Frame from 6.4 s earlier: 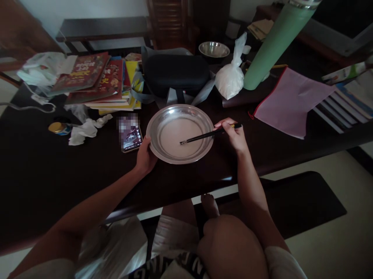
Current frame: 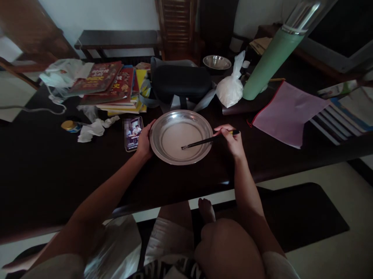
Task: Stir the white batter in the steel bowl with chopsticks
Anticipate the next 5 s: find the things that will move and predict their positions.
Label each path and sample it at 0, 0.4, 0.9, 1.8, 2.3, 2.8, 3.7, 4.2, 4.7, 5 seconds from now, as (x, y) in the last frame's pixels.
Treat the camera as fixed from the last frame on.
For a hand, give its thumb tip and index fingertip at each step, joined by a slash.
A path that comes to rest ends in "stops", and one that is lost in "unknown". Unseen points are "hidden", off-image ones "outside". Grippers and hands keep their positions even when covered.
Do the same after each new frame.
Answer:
left hand: (153, 123)/(157, 123) (152, 127)/(157, 133) (152, 125)/(161, 131) stops

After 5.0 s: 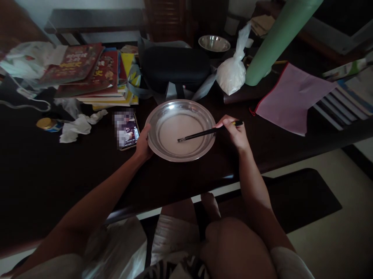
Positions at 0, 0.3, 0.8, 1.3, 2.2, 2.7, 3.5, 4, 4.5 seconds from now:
black chopsticks: (210, 132) (210, 132) (213, 126) (215, 130) (213, 126) (214, 131) (209, 130) (217, 128) (210, 130)

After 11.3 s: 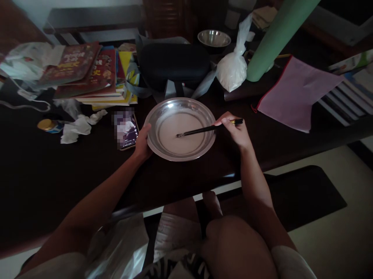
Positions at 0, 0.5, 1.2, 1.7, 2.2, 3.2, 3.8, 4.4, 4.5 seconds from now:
black chopsticks: (209, 129) (218, 128) (216, 128) (208, 131) (217, 126) (217, 127) (211, 126) (209, 129) (213, 126)
right hand: (223, 119)/(217, 127) (229, 114)/(221, 124) (229, 114)/(221, 124) (222, 120)/(216, 127) (229, 114)/(221, 123) (229, 114)/(222, 123) (225, 117)/(218, 125) (221, 120)/(215, 126) (225, 116)/(219, 124)

